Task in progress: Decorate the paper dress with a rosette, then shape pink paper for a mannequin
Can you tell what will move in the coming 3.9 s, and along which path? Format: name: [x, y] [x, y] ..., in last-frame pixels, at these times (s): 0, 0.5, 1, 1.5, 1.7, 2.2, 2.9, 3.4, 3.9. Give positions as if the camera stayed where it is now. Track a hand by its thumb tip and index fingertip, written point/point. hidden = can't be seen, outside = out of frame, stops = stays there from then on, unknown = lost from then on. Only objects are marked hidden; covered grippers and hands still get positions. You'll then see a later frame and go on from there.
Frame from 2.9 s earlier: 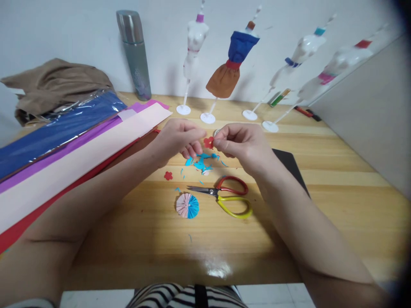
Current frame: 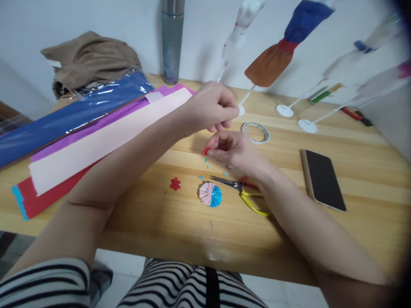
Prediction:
small red paper flower: [206, 151] [250, 123] [255, 117] [254, 119] [253, 119] [252, 123] [251, 128] [247, 126] [194, 168]
left hand: [234, 114]/[234, 123] [245, 131]/[243, 133] [251, 125]/[246, 131] [246, 128]/[252, 128] [245, 129]/[249, 130] [248, 135]/[242, 134] [248, 139]/[240, 138] [244, 134]/[240, 135] [187, 167]/[188, 162]
right hand: [203, 154]/[210, 152] [242, 127]/[254, 116] [264, 125]/[267, 129] [254, 122]/[257, 129] [258, 121]/[257, 128] [251, 125]/[255, 130] [251, 127]/[256, 132] [255, 125]/[261, 130] [249, 129]/[256, 131]

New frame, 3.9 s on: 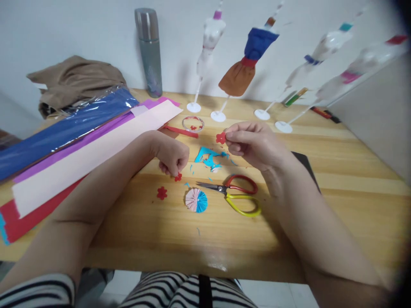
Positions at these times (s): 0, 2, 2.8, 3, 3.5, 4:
red paper flower cutout: [221, 138] [197, 185] [197, 196] [198, 198] [200, 199] [198, 195]
left hand: [171, 177]/[171, 173] [176, 169]/[177, 173] [197, 177]/[195, 184] [199, 182]/[200, 188] [194, 182]/[194, 187] [190, 185]/[190, 189]
right hand: [220, 138]/[228, 140] [198, 182]/[201, 183] [204, 200]/[200, 204] [205, 202]/[199, 206] [208, 192]/[202, 195] [199, 197]/[195, 195]

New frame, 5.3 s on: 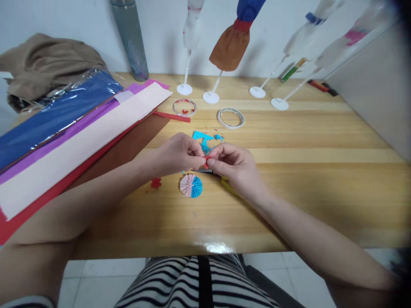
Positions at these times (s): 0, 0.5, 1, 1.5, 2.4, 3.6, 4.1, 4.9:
red paper flower cutout: [207, 161] [209, 160] [210, 156] [211, 157] [204, 146] [191, 119] [201, 142] [209, 157]
left hand: [198, 164]/[196, 169] [200, 160]/[200, 167] [208, 164]/[207, 162] [206, 159]/[205, 163] [198, 147]/[197, 152] [183, 122]/[180, 130] [191, 144]/[194, 150] [184, 178]/[183, 180]
right hand: [199, 162]/[210, 161] [206, 164]/[209, 159] [208, 157]/[215, 159] [210, 157]/[216, 161] [211, 152]/[216, 158] [178, 143]/[182, 149] [194, 139]/[202, 143] [206, 154]/[216, 159]

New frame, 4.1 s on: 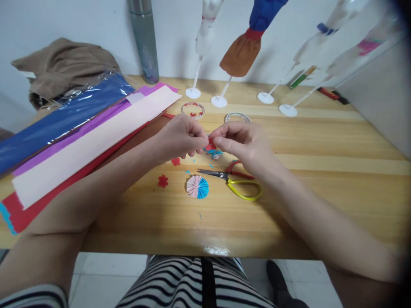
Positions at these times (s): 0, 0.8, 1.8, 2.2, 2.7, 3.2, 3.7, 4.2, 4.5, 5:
pink and blue pleated paper rosette: [197, 187] [197, 187] [197, 186] [202, 178] [214, 162] [217, 162] [218, 162] [217, 164] [219, 162] [221, 163]
red paper flower cutout: [211, 144] [218, 158] [225, 159] [224, 164] [222, 160] [224, 161] [222, 163] [219, 164] [221, 163] [222, 163]
left hand: [201, 145]/[204, 151] [191, 179]/[190, 181] [191, 179]/[191, 180] [190, 168]/[191, 172] [205, 155]/[202, 158] [217, 166]/[219, 143] [222, 169]/[222, 147] [220, 165]/[219, 149] [221, 164]/[220, 148] [224, 165]/[220, 147]
right hand: [205, 141]/[212, 145] [216, 156]/[225, 161] [224, 156]/[230, 162] [221, 163]/[230, 167] [221, 159]/[229, 164] [217, 160]/[228, 168] [218, 160]/[227, 168] [216, 163]/[225, 170] [221, 163]/[228, 158] [217, 165]/[222, 144]

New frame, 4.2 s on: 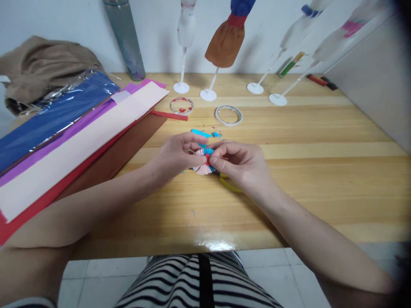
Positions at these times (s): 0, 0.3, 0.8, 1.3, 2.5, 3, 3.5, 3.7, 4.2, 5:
right hand: [203, 159]/[213, 165] [207, 159]/[215, 153] [204, 161]/[209, 139] [204, 160]/[208, 140] [204, 162]/[208, 141] [198, 163]/[208, 142] [203, 160]/[209, 143] [203, 160]/[210, 142] [205, 161]/[209, 142] [212, 154]/[222, 143]

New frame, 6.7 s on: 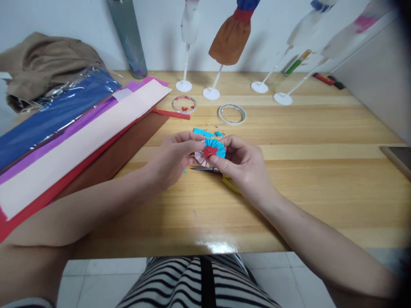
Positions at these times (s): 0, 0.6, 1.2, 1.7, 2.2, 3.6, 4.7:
pink and blue pleated paper rosette: [211, 152] [207, 149] [200, 136] [203, 140] [209, 149] [201, 149] [202, 150]
red paper flower cutout: [209, 152] [210, 149] [200, 135] [203, 139] [210, 149] [202, 151] [202, 155]
thin red paper flower: hidden [212, 148] [201, 169] [188, 180] stops
left hand: [208, 144]/[204, 143] [210, 143]/[199, 146] [197, 131]/[189, 134] [199, 133]/[191, 136] [209, 145]/[195, 149] [207, 159]/[196, 155] [211, 162]/[199, 156]
right hand: [200, 155]/[216, 154] [208, 151]/[214, 157] [203, 167]/[202, 175] [195, 171]/[204, 178] [207, 151]/[212, 157] [206, 153]/[211, 147] [209, 155]/[209, 162]

